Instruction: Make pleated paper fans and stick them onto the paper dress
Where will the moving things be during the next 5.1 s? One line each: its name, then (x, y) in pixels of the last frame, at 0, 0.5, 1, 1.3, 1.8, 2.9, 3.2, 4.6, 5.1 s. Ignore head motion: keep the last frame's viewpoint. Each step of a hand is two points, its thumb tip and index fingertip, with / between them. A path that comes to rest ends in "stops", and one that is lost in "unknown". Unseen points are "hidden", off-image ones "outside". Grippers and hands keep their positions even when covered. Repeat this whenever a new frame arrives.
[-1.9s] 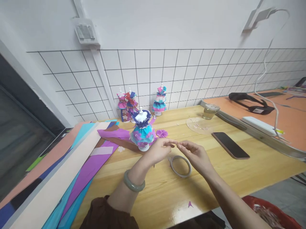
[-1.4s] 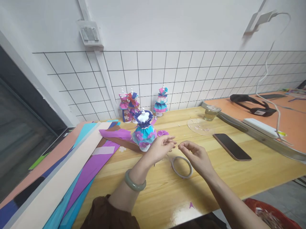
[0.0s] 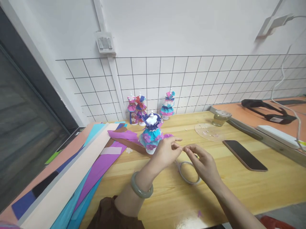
left hand: (183, 149)/(183, 140) (164, 142)/(163, 147) (152, 131)/(149, 122) (154, 130)/(153, 123) stops
right hand: (186, 150)/(184, 151) (181, 146)/(179, 147) (165, 140)/(163, 140) (161, 138)/(158, 139) (158, 134)/(156, 134) (156, 131)/(158, 131) (156, 129)/(158, 130) stops

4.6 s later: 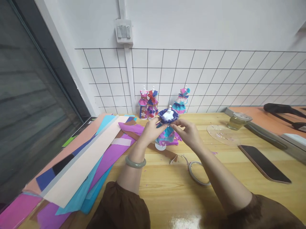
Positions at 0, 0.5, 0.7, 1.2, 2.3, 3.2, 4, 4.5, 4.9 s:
purple pleated paper fan: hidden hidden hidden (180, 136) (186, 132) (167, 128) stops
right hand: (172, 125)/(172, 126) (170, 125)/(171, 126) (171, 125)/(171, 126) (183, 133)/(181, 133) (188, 133)/(187, 134) (174, 128)/(171, 127) (173, 126)/(170, 126) (173, 129)/(168, 125) (174, 127)/(170, 124)

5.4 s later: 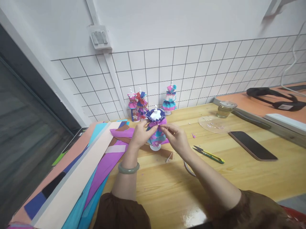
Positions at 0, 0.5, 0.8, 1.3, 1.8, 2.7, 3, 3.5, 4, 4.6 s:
left hand: (157, 126)/(157, 122) (157, 126)/(157, 122) (158, 126)/(157, 122) (158, 126)/(158, 122) (158, 126)/(158, 123) (157, 128)/(155, 119) (157, 129)/(156, 121) (157, 128)/(156, 122) (156, 127)/(155, 120) (154, 129)/(150, 114)
right hand: (162, 129)/(159, 128) (161, 126)/(158, 127) (165, 127)/(162, 127) (161, 125)/(158, 125) (165, 125)/(162, 125) (179, 135)/(176, 134) (180, 139)/(177, 138) (162, 128)/(160, 107) (159, 126)/(160, 106) (158, 126)/(159, 107)

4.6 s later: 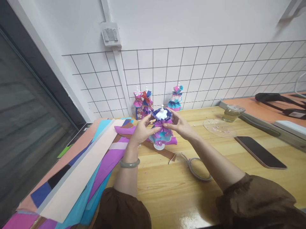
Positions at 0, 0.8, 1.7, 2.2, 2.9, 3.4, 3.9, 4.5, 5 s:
left hand: (161, 128)/(157, 113) (163, 125)/(151, 106) (163, 126)/(154, 107) (162, 126)/(151, 107) (161, 126)/(150, 107) (162, 126)/(151, 106) (161, 126)/(150, 107) (162, 127)/(151, 106) (164, 125)/(154, 106)
right hand: (165, 125)/(166, 106) (164, 124)/(164, 107) (182, 129)/(180, 116) (221, 133)/(219, 130) (215, 124)/(214, 124) (218, 127)/(219, 130) (209, 127)/(211, 130) (207, 126)/(206, 127) (173, 127)/(172, 126)

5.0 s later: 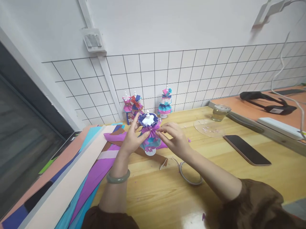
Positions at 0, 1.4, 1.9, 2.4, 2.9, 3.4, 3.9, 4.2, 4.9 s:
left hand: (150, 132)/(140, 112) (151, 131)/(141, 112) (150, 130)/(139, 112) (151, 131)/(139, 113) (150, 130)/(140, 113) (153, 130)/(141, 111) (152, 128)/(141, 112) (141, 122)/(135, 111) (142, 133)/(135, 129)
right hand: (159, 134)/(158, 133) (154, 131)/(152, 132) (154, 131)/(153, 130) (154, 131)/(153, 131) (154, 130)/(152, 130) (162, 123)/(159, 125) (162, 123)/(159, 125) (165, 122)/(162, 125) (237, 105)/(231, 132)

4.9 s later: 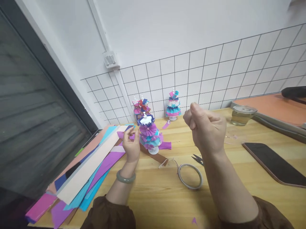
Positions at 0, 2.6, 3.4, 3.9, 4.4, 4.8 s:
smartphone: (274, 163) hidden (185, 134) stops
left hand: (137, 131)/(133, 127) (153, 191)/(151, 204) (153, 186)/(152, 201) (163, 166)/(159, 162) (165, 161)/(162, 166) (165, 162)/(163, 165)

